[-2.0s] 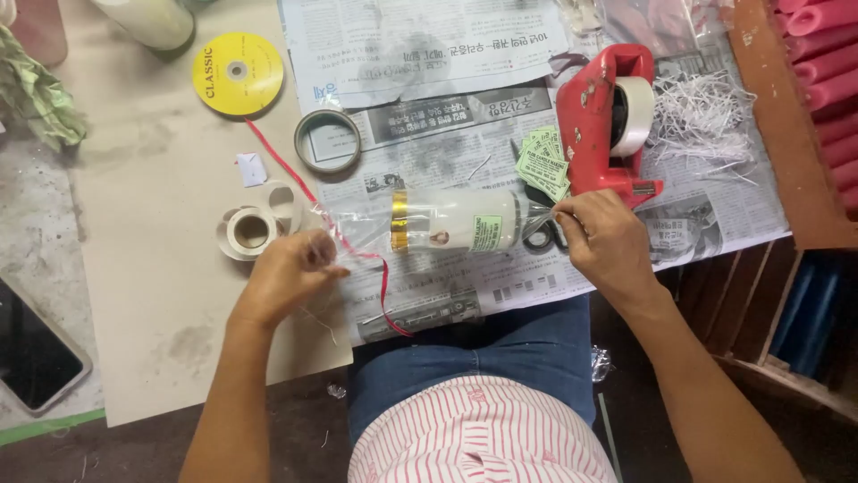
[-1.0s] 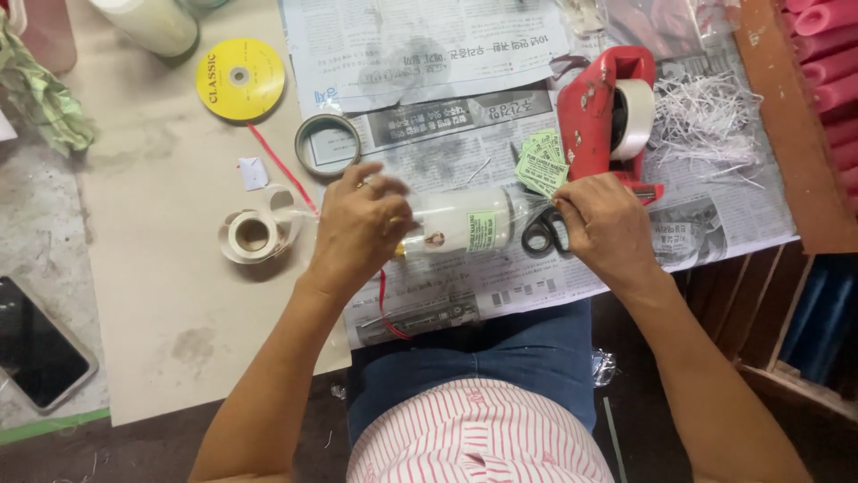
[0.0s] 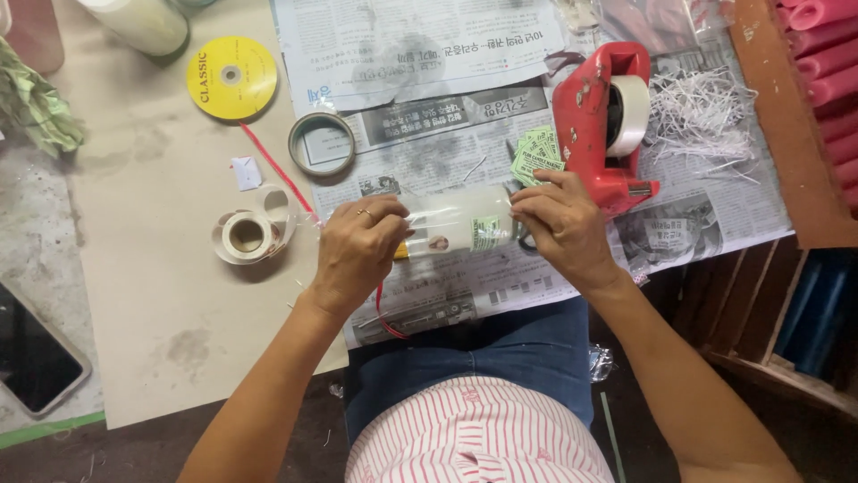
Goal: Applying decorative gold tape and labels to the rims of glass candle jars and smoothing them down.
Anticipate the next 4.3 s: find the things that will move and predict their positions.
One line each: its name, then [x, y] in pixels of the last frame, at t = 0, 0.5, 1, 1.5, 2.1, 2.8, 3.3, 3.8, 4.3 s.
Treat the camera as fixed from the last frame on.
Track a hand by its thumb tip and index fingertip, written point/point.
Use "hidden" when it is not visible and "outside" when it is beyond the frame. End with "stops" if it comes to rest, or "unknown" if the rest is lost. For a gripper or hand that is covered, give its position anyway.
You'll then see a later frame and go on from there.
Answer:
left hand: [409, 222]/[401, 234] [405, 217]/[390, 237] [408, 242]/[426, 219] [409, 249]/[416, 201] [402, 252]/[413, 203] [396, 249]/[413, 197] [401, 253]/[412, 208] stops
right hand: [511, 211]/[513, 210] [511, 212]/[520, 212] [531, 191]/[532, 205] [663, 176]/[664, 171] [641, 221]/[640, 220] [484, 198]/[489, 182] [516, 147]/[519, 138] [643, 166]/[637, 164] [615, 228]/[612, 231]

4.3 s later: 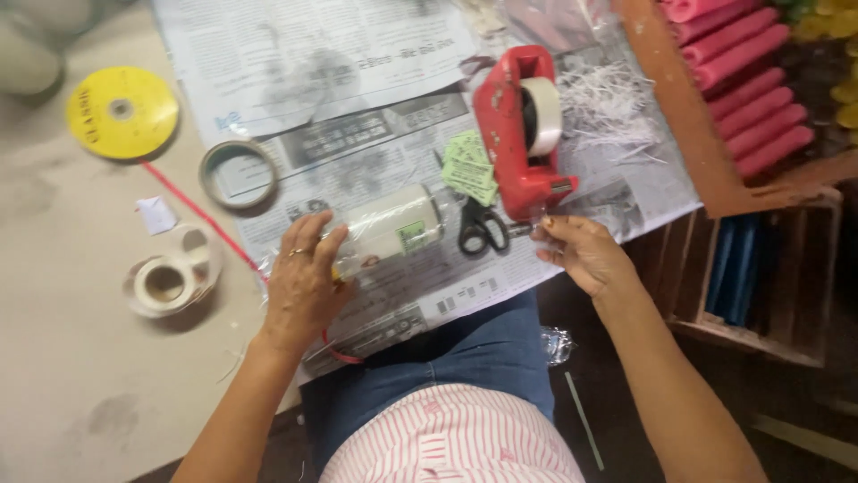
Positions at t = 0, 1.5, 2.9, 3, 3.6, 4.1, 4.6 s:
cellophane-wrapped white candle jar with gold rim: [382, 232] [404, 238] [389, 241] [385, 228] [397, 220] stops
left hand: [343, 274]/[342, 228] [403, 262]/[380, 214] [401, 240]/[408, 199] [410, 241]/[405, 199] [411, 228]/[399, 204] [403, 220]/[389, 207] [390, 214]/[389, 212]
right hand: [545, 222]/[544, 225] [407, 266]/[400, 269] [406, 222]/[399, 219] [405, 218]/[395, 217] [564, 165]/[563, 166] [518, 233]/[511, 234] [405, 227]/[412, 207]

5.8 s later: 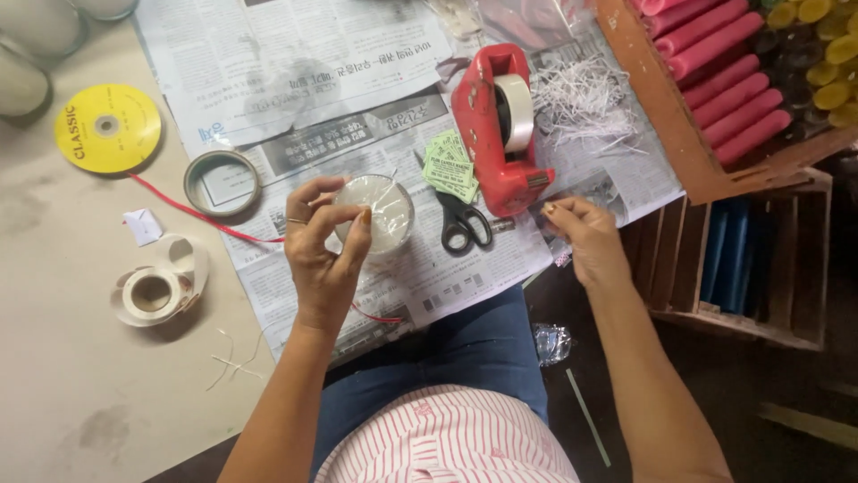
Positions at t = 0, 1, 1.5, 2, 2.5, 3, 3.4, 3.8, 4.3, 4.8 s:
cellophane-wrapped white candle jar with gold rim: [377, 220] [375, 225] [411, 262] [387, 217] [380, 220] stops
piece of white string: hidden hidden hidden hidden hidden hidden hidden [586, 159] [558, 231] [533, 245]
left hand: [368, 213]/[365, 212] [305, 247]/[312, 210] [392, 251]/[414, 239] [393, 280]/[352, 178] [400, 211]/[401, 220] [430, 378]/[448, 370] [602, 194]/[615, 152] [570, 184]/[570, 184] [537, 234]/[542, 246] [512, 243]/[522, 255]
right hand: [547, 206]/[547, 210] [342, 195]/[327, 182] [444, 228]/[425, 223] [385, 260]/[395, 160] [353, 228]/[366, 194] [617, 165]/[603, 157] [600, 161]/[602, 163] [588, 162]/[593, 164] [614, 134]/[618, 101] [569, 222]/[567, 220]

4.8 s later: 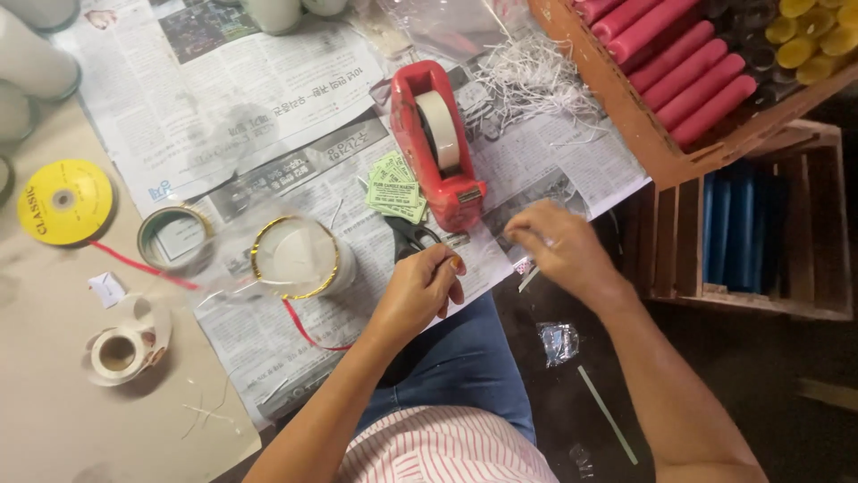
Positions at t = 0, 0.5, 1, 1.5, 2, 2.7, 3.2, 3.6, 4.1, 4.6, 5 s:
cellophane-wrapped white candle jar with gold rim: [303, 260] [303, 260] [303, 260] [316, 278] [294, 266] [319, 276] [313, 261] [322, 276] [322, 263] [321, 268] [317, 260]
piece of white string: [473, 262] [438, 286] hidden hidden hidden [294, 215] [318, 209] [304, 237] [307, 234] [321, 240] [332, 245]
left hand: [452, 263]/[465, 273] [414, 286]/[419, 287] [295, 342]/[257, 323] [314, 244]/[304, 243] [332, 295]/[279, 213] [313, 255]/[309, 263] [314, 256]/[303, 263] [318, 257]/[316, 269] [318, 254]/[316, 264] [307, 252]/[303, 266] [297, 241]/[301, 251]
right hand: [509, 234]/[507, 231] [480, 293]/[468, 290] [400, 295]/[394, 238] [298, 279]/[306, 261] [264, 282]/[259, 270] [314, 254]/[308, 250] [339, 201]/[335, 219] [312, 249]/[317, 263] [402, 218]/[398, 220] [308, 231]/[294, 230] [351, 243]/[342, 247]

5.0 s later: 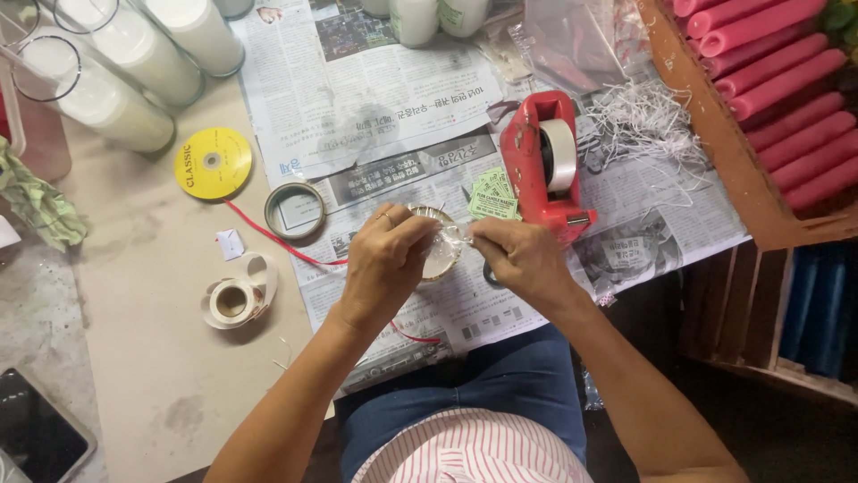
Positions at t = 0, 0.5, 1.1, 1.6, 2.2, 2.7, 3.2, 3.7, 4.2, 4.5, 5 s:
cellophane-wrapped white candle jar with gold rim: [434, 250] [474, 255] [487, 360] [577, 272] [431, 267] [434, 249] [442, 250] stops
piece of white string: [457, 237] [465, 256] [485, 306] [455, 262] [436, 234] [436, 228] [456, 279] [447, 288] [440, 289] [422, 268] [398, 240]
left hand: [429, 228]/[432, 237] [484, 240]/[473, 257] [484, 375]/[491, 353] [532, 246]/[562, 240] [430, 257]/[436, 270] [433, 240]/[448, 247] [442, 235]/[445, 235] [434, 242]/[427, 243] [447, 237]/[430, 235] [414, 249]/[399, 254] [399, 260]/[414, 260]
right hand: [473, 240]/[464, 242] [448, 312]/[445, 322] [500, 283]/[479, 272] [475, 291]/[473, 313] [451, 229]/[438, 231] [455, 188]/[452, 212] [479, 294]/[470, 309] [451, 305]/[445, 322] [429, 341]/[429, 354] [400, 327]/[405, 339] [392, 217]/[394, 227]

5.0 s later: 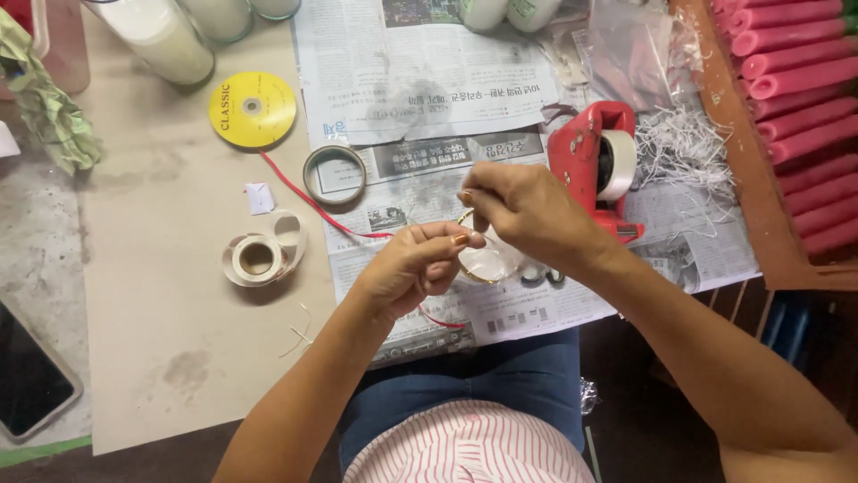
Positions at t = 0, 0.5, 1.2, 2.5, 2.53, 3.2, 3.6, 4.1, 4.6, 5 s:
black-handled scissors: [539, 274] [539, 274] [539, 274] hidden hidden [536, 282] [608, 330] [519, 302] [580, 336] [523, 286]
piece of white string: [466, 219] [470, 215] [473, 212] [492, 249] [493, 252] [469, 238] [503, 211] [489, 229] [434, 347] [434, 347]
left hand: [463, 239]/[475, 242] [468, 230]/[478, 224] [452, 229]/[454, 241] [494, 278]/[496, 275] [491, 277]/[493, 273] [450, 234]/[452, 239] [505, 185]/[489, 194] [474, 226]/[475, 227] [354, 320]/[365, 287] [437, 303]/[433, 304]
right hand: [469, 195]/[468, 205] [478, 215]/[478, 230] [495, 202]/[499, 202] [503, 135]/[478, 141] [516, 145]/[497, 152] [536, 277]/[538, 271] [637, 381]/[573, 327] [547, 339]/[494, 305] [576, 384]/[565, 338] [525, 297]/[529, 266]

